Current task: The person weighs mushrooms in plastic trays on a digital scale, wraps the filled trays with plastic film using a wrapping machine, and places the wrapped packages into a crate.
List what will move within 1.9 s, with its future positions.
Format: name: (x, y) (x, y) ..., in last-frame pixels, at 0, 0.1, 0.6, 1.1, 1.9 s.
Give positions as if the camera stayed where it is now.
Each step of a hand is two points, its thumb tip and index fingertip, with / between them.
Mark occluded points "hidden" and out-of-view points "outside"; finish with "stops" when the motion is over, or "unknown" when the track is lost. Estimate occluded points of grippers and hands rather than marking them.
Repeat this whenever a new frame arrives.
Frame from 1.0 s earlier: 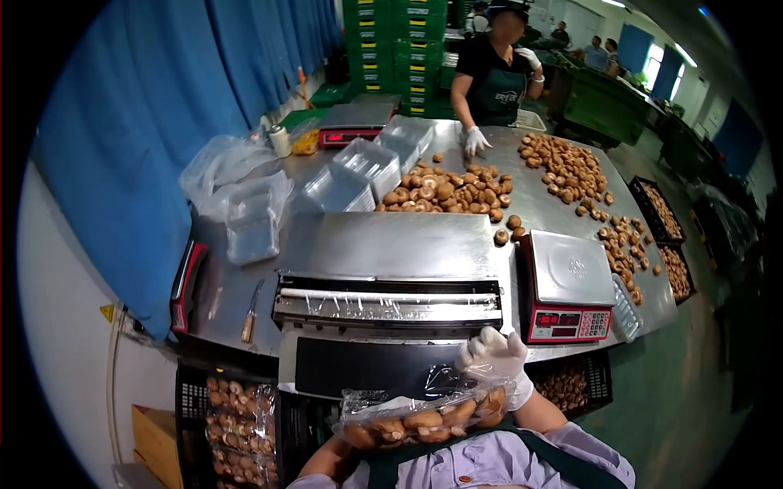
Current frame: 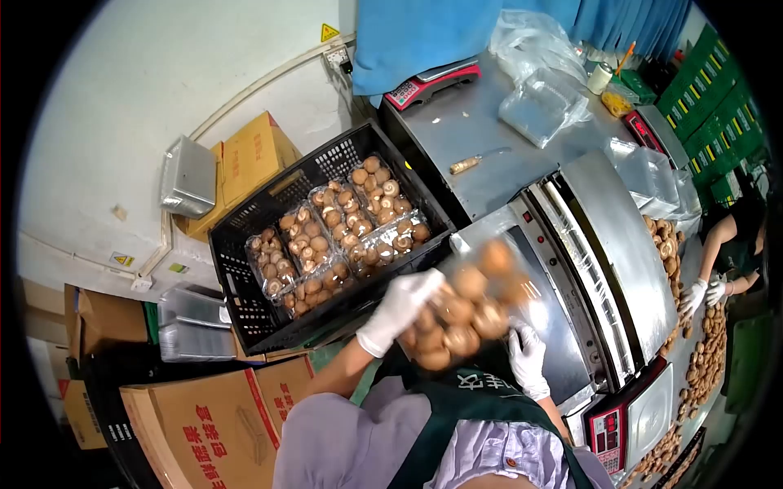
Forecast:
film-wrapped tray of mushrooms: (469, 306) (412, 252) (377, 182) (374, 183) (406, 200)
left hand: (437, 274)/(444, 288) (374, 231)/(391, 241) (360, 180)/(362, 200) (358, 187)/(355, 202) (437, 248)/(434, 237)

